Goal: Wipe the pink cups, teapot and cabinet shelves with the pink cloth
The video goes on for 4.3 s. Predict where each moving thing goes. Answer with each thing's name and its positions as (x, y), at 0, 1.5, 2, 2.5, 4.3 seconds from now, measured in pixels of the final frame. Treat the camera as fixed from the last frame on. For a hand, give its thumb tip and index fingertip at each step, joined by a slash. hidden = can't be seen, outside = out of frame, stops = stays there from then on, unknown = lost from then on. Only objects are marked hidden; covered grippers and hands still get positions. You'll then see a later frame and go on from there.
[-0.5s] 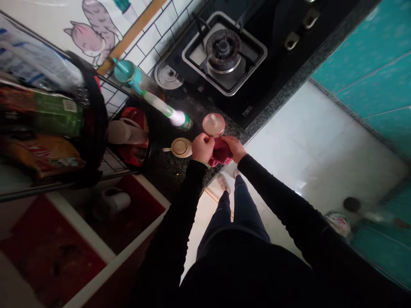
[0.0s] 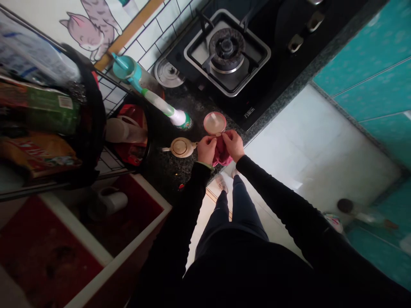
pink cloth: (221, 151) (220, 151) (220, 150) (220, 149) (229, 148)
right hand: (222, 133)/(223, 137) (222, 133)/(224, 135) (223, 133)/(224, 135) (223, 132)/(224, 134) (245, 137)/(242, 140)

